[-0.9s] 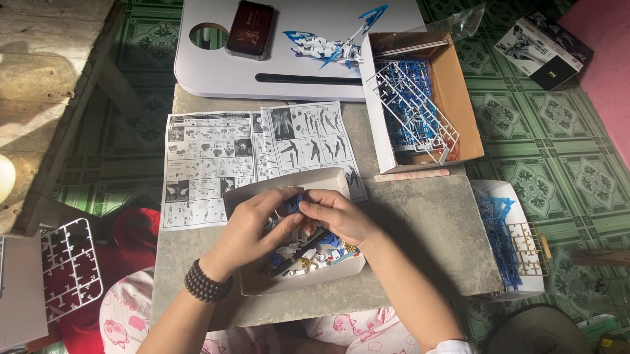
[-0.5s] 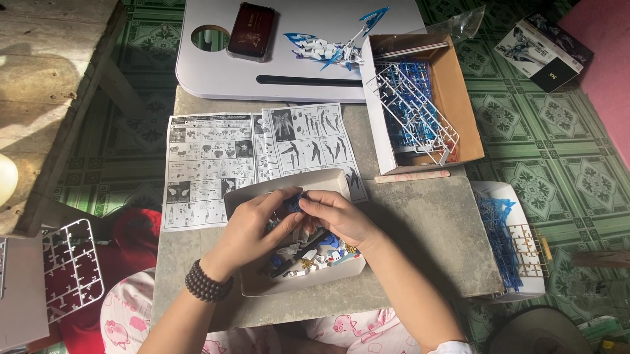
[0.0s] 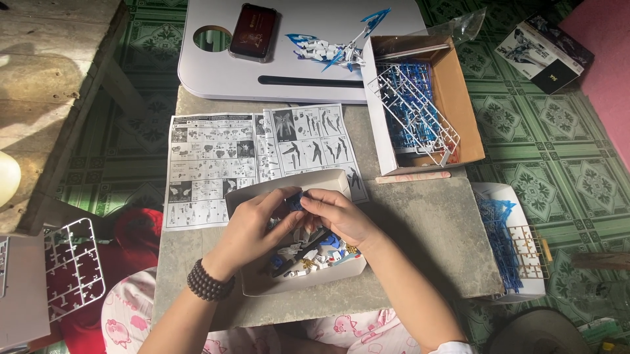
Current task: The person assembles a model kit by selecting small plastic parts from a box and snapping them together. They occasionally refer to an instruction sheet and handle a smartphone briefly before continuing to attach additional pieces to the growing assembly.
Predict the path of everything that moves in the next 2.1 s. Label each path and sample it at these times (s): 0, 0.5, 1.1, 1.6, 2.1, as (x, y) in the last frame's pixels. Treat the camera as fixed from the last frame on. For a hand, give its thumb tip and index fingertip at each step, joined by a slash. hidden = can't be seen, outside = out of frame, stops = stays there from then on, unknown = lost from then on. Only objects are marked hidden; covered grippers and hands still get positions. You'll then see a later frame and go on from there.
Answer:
left hand: (299, 216)/(297, 191) (300, 215)/(295, 192) (299, 207)/(295, 193) (299, 208)/(295, 191) (289, 200)/(298, 193)

